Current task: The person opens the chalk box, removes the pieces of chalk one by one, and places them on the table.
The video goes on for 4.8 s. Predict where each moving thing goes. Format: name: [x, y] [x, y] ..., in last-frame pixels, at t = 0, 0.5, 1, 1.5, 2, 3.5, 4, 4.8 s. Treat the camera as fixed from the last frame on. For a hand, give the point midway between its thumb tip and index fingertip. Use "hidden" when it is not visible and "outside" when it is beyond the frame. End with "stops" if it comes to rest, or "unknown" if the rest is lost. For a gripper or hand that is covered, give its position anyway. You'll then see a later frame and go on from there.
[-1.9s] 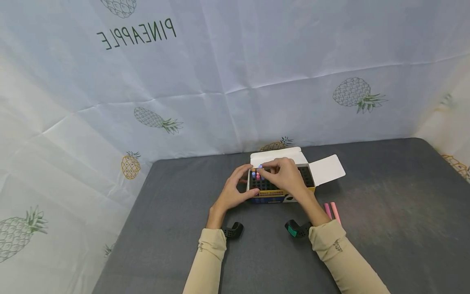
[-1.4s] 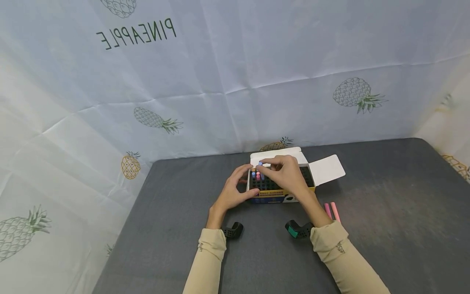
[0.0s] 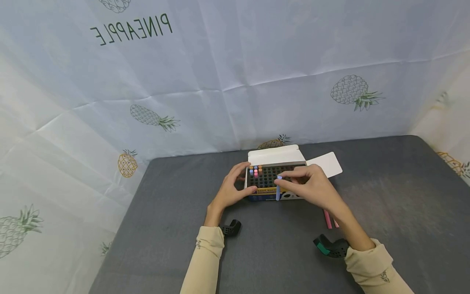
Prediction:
blue chalk stick: [278, 189] [295, 199] [312, 204] [332, 208] [341, 212] stops
right hand: [279, 182] [295, 192] [313, 197] [333, 200] [339, 203] [339, 203] [338, 204] [339, 199]

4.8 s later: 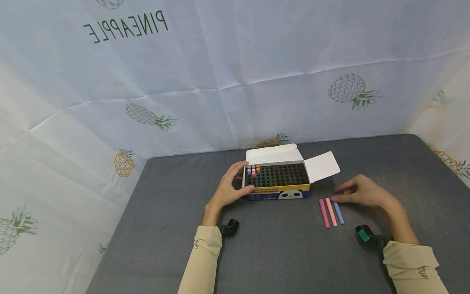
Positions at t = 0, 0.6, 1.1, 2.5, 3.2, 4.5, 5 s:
right hand: [336, 198] [351, 175] [344, 159] [264, 162] [256, 171] [254, 162] [252, 164]

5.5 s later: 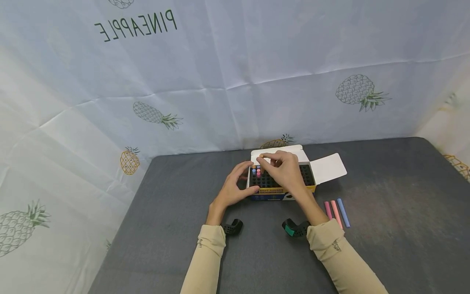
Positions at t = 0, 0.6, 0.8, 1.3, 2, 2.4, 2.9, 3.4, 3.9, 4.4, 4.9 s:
orange-brown chalk stick: [262, 165] [267, 172] [270, 175] [276, 180] [288, 189] [297, 197] [313, 198] [335, 203] [351, 211] stops
right hand: [259, 160] [264, 167] [267, 169] [275, 174] [288, 184] [295, 192] [311, 194] [333, 197] [347, 202] stops

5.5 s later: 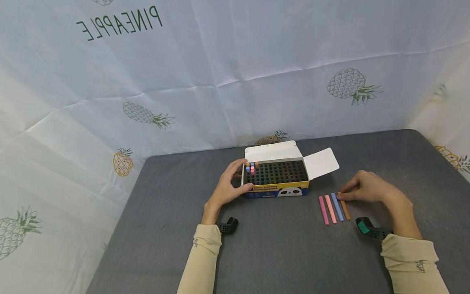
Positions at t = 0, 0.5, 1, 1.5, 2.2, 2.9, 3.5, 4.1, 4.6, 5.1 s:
right hand: [342, 200] [341, 199] [340, 197] [346, 178] [347, 161] [327, 160] [301, 158] [278, 160] [263, 163] [257, 166]

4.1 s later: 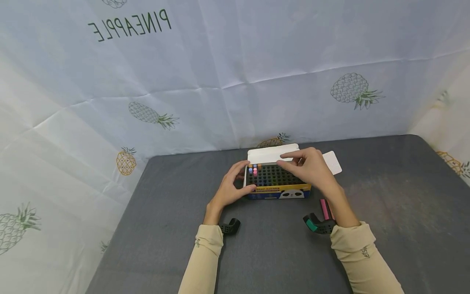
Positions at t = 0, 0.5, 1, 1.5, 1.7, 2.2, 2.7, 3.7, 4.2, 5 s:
orange-brown chalk stick: [259, 166] [259, 166] [259, 166] [259, 166] [258, 164] [258, 163] [260, 161] [264, 165] [268, 173] [288, 182]
right hand: [281, 161] [266, 164] [260, 167] [258, 166] [259, 161] [256, 159] [258, 154] [262, 160] [268, 168] [288, 176]

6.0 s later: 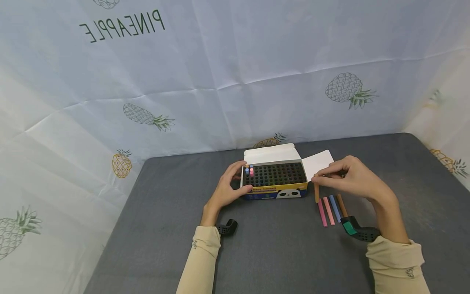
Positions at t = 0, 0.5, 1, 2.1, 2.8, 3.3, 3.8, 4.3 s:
orange-brown chalk stick: [316, 190] [340, 196] [352, 205] stops
right hand: [317, 183] [341, 187] [350, 194] [349, 201] [351, 199] [352, 191] [352, 170] [351, 156]

